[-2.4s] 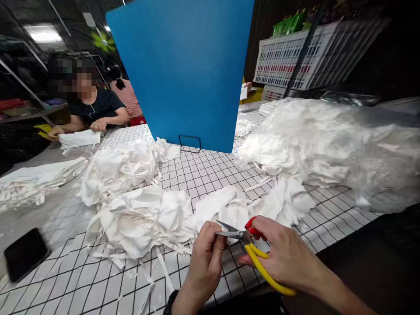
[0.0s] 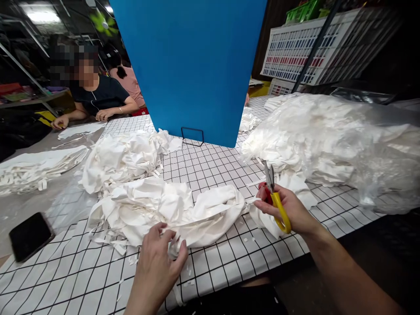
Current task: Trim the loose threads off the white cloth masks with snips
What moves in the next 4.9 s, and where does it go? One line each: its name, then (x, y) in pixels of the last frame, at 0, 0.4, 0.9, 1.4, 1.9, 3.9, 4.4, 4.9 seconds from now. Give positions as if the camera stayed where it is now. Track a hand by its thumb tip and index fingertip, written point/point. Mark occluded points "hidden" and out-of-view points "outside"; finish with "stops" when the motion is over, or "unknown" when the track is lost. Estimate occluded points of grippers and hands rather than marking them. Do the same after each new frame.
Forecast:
yellow and red scissors: (274, 197) (250, 197) (225, 251) (252, 189) (233, 186) hidden (303, 221) (321, 186)
white cloth mask: (209, 219) (208, 234) (206, 230) (234, 225) (218, 227) (172, 190) (166, 190) (166, 190)
white cloth mask: (292, 192) (292, 192) (292, 192) (292, 192) (292, 192) (292, 192) (294, 207) hidden
left hand: (183, 239)/(177, 240) (224, 200)/(219, 223) (226, 223)/(219, 229) (247, 189)/(258, 195) (214, 205)/(223, 211) (119, 160)/(130, 162) (251, 213)/(254, 196) (291, 210)/(287, 200)
right hand: (255, 202)/(264, 201) (233, 213)/(240, 204) (221, 257)/(224, 247) (236, 189)/(240, 186) (224, 197)/(229, 191) unknown

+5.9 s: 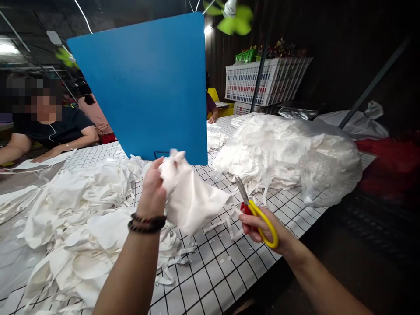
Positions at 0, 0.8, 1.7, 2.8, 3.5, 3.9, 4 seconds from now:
yellow and red scissors: (253, 211) (251, 235) (243, 253) (237, 256) (244, 232) (223, 225) (237, 216)
white cloth mask: (190, 194) (215, 205) (208, 214) (209, 215) (210, 221) (208, 228) (213, 225)
left hand: (172, 159)/(177, 161) (228, 229)/(229, 237) (211, 236)/(216, 245) (215, 241)/(220, 249) (216, 254)/(218, 268) (200, 211)/(202, 208) (201, 206)/(202, 210)
right hand: (239, 217)/(245, 223) (236, 237)/(240, 232) (233, 265)/(241, 251) (232, 261)/(241, 257) (232, 233)/(238, 240) (225, 228)/(226, 223) (231, 219)/(233, 215)

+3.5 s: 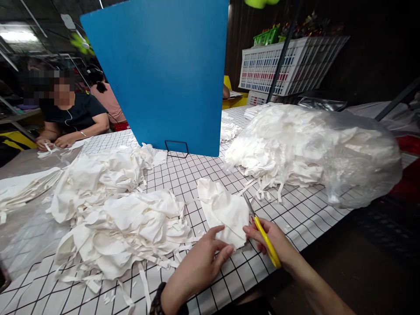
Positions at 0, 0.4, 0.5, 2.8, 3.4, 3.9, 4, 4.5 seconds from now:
yellow and red scissors: (259, 226) (235, 216) (250, 209) (227, 216) (248, 221) (237, 236) (236, 237) (237, 240)
white cloth mask: (224, 212) (220, 218) (225, 215) (214, 219) (225, 222) (227, 216) stops
left hand: (230, 244)/(231, 257) (211, 201)/(213, 198) (212, 196)/(213, 200) (207, 231)/(210, 236) (206, 218)/(210, 222) (212, 227)/(216, 234) (212, 227)/(216, 236) (214, 230)/(218, 238)
right hand: (245, 225)/(251, 232) (236, 220)/(238, 215) (244, 211)/(246, 208) (213, 225)/(221, 218) (235, 227)/(241, 220) (232, 243)/(239, 232) (230, 243)/(238, 232) (228, 245)/(241, 237)

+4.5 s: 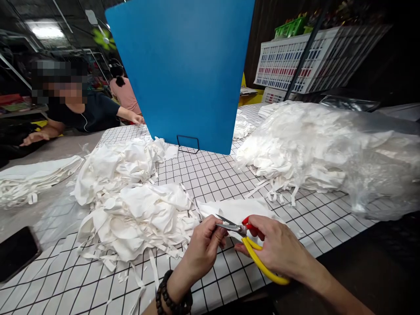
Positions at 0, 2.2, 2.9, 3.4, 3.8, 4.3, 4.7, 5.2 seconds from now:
yellow and red scissors: (249, 240) (261, 191) (251, 232) (241, 207) (237, 212) (226, 205) (236, 207) (259, 247)
white cloth mask: hidden hidden (241, 205) (241, 194) (243, 195) (241, 213) (223, 215) (229, 213)
right hand: (239, 243)/(252, 237) (265, 195)/(263, 191) (251, 237)/(248, 229) (241, 211)/(240, 208) (240, 218)/(237, 211) (225, 211)/(225, 207) (227, 212)/(228, 208) (252, 256)/(258, 245)

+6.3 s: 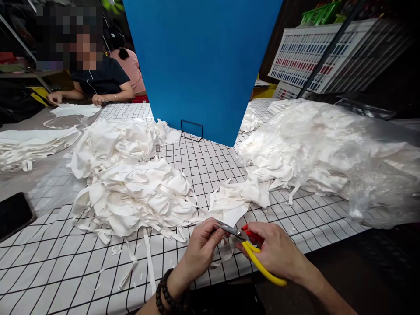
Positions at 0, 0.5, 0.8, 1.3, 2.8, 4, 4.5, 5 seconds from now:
yellow and red scissors: (249, 243) (247, 243) (264, 238) (233, 203) (223, 210) (240, 234) (237, 235) (239, 237)
white cloth mask: (228, 204) (228, 204) (230, 205) (195, 209) (189, 217) (191, 213) stops
left hand: (225, 230)/(229, 238) (224, 230)/(227, 239) (218, 225)/(221, 233) (169, 217)/(168, 227) (213, 216)/(218, 218) (216, 220)/(220, 229) (216, 222)/(220, 234) (216, 223)/(222, 232)
right hand: (241, 245)/(251, 246) (238, 245)/(250, 247) (248, 234)/(256, 233) (224, 206)/(225, 198) (213, 218)/(217, 204) (230, 245)/(241, 232) (225, 246)/(240, 234) (230, 241)/(241, 239)

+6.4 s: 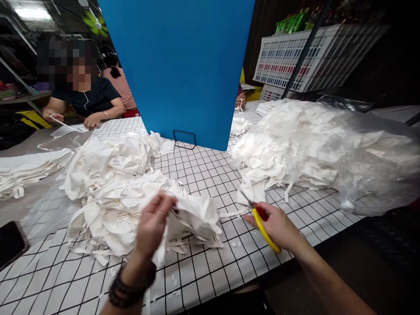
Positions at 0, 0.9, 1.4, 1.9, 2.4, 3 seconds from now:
yellow and red scissors: (259, 219) (255, 234) (266, 220) (284, 244) (281, 248) (279, 251)
white cloth mask: (194, 217) (159, 195) hidden hidden hidden hidden
white cloth mask: (252, 190) (253, 193) (254, 197) (251, 201) (256, 196) (256, 197)
left hand: (172, 199)/(175, 203) (243, 199)/(252, 196) (243, 222)/(246, 233) (253, 230)/(262, 237) (259, 227)/(266, 232) (259, 228)/(264, 236)
right hand: (247, 218)/(254, 218) (257, 232)/(257, 232) (257, 216)/(260, 209) (267, 240)/(272, 239) (267, 254)/(279, 242) (265, 253)/(279, 247)

